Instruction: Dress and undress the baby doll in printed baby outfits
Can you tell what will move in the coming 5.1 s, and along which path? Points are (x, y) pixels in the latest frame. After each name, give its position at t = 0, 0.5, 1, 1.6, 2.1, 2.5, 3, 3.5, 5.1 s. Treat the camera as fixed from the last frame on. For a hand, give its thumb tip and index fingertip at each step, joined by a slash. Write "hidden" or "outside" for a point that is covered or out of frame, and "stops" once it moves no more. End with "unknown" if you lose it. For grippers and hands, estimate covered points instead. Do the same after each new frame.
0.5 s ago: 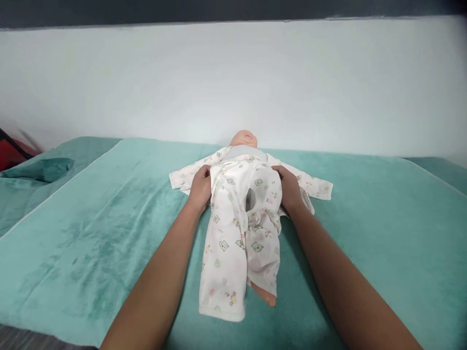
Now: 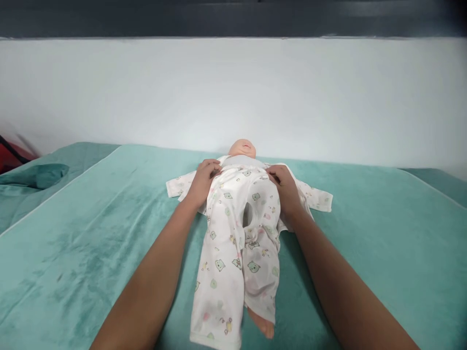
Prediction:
baby doll: (243, 187) (243, 185) (243, 185) (243, 189) (242, 195) (242, 195) (242, 195) (241, 202) (247, 196)
white printed baby pants: (239, 241) (240, 231) (240, 231) (240, 238) (234, 260) (236, 261) (225, 331) (225, 303) (253, 272)
left hand: (223, 176)/(225, 174) (217, 160)/(216, 166) (221, 169)/(227, 163) (216, 195)/(219, 189) (207, 211)/(204, 222) (205, 212)/(205, 216) (203, 214)/(204, 218) (199, 212)/(201, 215) (227, 230)/(233, 217)
right hand: (268, 177)/(264, 176) (264, 160)/(264, 166) (264, 168)/(260, 168) (262, 205)/(257, 194) (277, 218)/(282, 233) (274, 338)/(269, 319) outside (243, 333)/(229, 325) (267, 244)/(259, 231)

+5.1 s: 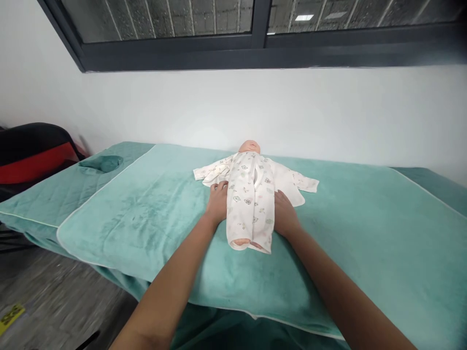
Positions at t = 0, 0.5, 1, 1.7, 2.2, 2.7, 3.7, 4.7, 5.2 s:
white printed baby shirt: (282, 178) (282, 178) (282, 178) (279, 182) (281, 176) (251, 182) (249, 178) (255, 186) (255, 185)

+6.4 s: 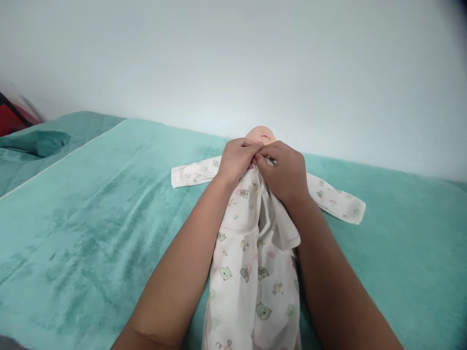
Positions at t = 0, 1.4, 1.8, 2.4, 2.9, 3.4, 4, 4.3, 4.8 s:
left hand: (263, 146)/(258, 155) (257, 154)/(263, 152) (257, 158)/(265, 158) (259, 156)/(265, 156) (260, 154)/(263, 157) (261, 154)/(262, 159) (259, 153)/(264, 148) (259, 153)/(265, 149) (261, 154)/(269, 151)
right hand: (260, 156)/(254, 164) (265, 158)/(261, 152) (267, 159)/(263, 153) (266, 159)/(265, 153) (268, 158)/(267, 153) (268, 156)/(267, 155) stops

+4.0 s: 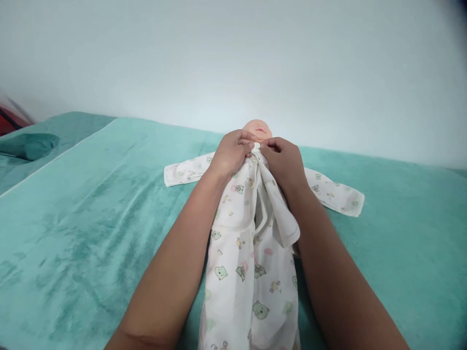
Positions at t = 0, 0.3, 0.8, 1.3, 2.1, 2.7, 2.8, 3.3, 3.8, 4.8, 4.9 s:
left hand: (254, 147)/(258, 142) (253, 147)/(259, 142) (255, 148)/(263, 145) (254, 149)/(258, 142) (256, 148)/(254, 142) (250, 150)/(259, 149) (249, 150)/(259, 149) (249, 163)/(253, 161) (254, 161)/(255, 166) (264, 161)/(258, 161) (261, 163)/(257, 159)
right hand: (263, 149)/(261, 152) (264, 149)/(261, 152) (263, 148)/(261, 150) (263, 149)/(261, 149) (261, 149)/(259, 150) (265, 153)/(262, 146) (266, 153)/(263, 146) (253, 163)/(263, 170) (264, 166)/(262, 165) (255, 175)/(259, 166) (254, 176)/(259, 165)

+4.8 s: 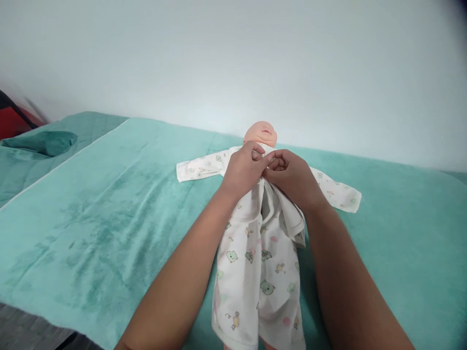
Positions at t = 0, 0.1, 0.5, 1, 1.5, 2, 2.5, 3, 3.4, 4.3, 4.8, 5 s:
white printed baby shirt: (261, 184) (261, 184) (261, 183) (262, 181) (262, 181) (264, 181) (263, 182) (262, 182) (259, 183) (261, 183) (262, 191) (262, 195)
left hand: (270, 157)/(264, 158) (268, 160)/(264, 156) (259, 162)/(262, 159) (260, 185)/(259, 188) (263, 182)/(264, 188) (265, 184)/(262, 187) (257, 193)/(261, 182) (256, 185)/(261, 180) (223, 178)/(232, 165) (169, 174)/(174, 164) (217, 230)/(221, 222) (213, 252)/(218, 252)
right hand: (262, 170)/(265, 163) (260, 171)/(265, 162) (263, 168)/(267, 162) (269, 185)/(274, 193) (269, 182)/(270, 187) (266, 189)/(267, 185) (259, 195)/(269, 186) (264, 186)/(265, 185) (286, 176)/(281, 164) (354, 193)/(356, 185) (298, 246)/(298, 236) (319, 257)/(318, 248)

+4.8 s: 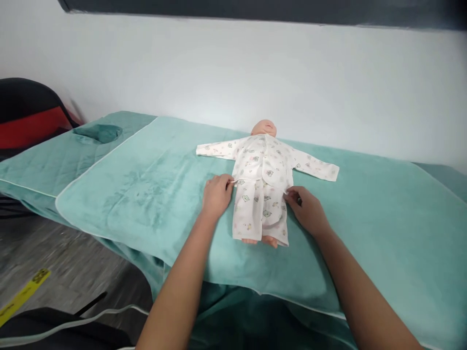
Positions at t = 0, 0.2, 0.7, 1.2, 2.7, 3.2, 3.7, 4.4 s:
white baby romper with teal print: hidden hidden hidden hidden hidden outside (310, 280) (354, 209)
left hand: (232, 186)/(234, 183) (231, 195)/(233, 198) (251, 243)/(252, 229) (239, 243)/(247, 241) unknown
right hand: (286, 198)/(287, 194) (299, 200)/(300, 199) (289, 245)/(288, 243) (303, 262)/(301, 261) outside unknown

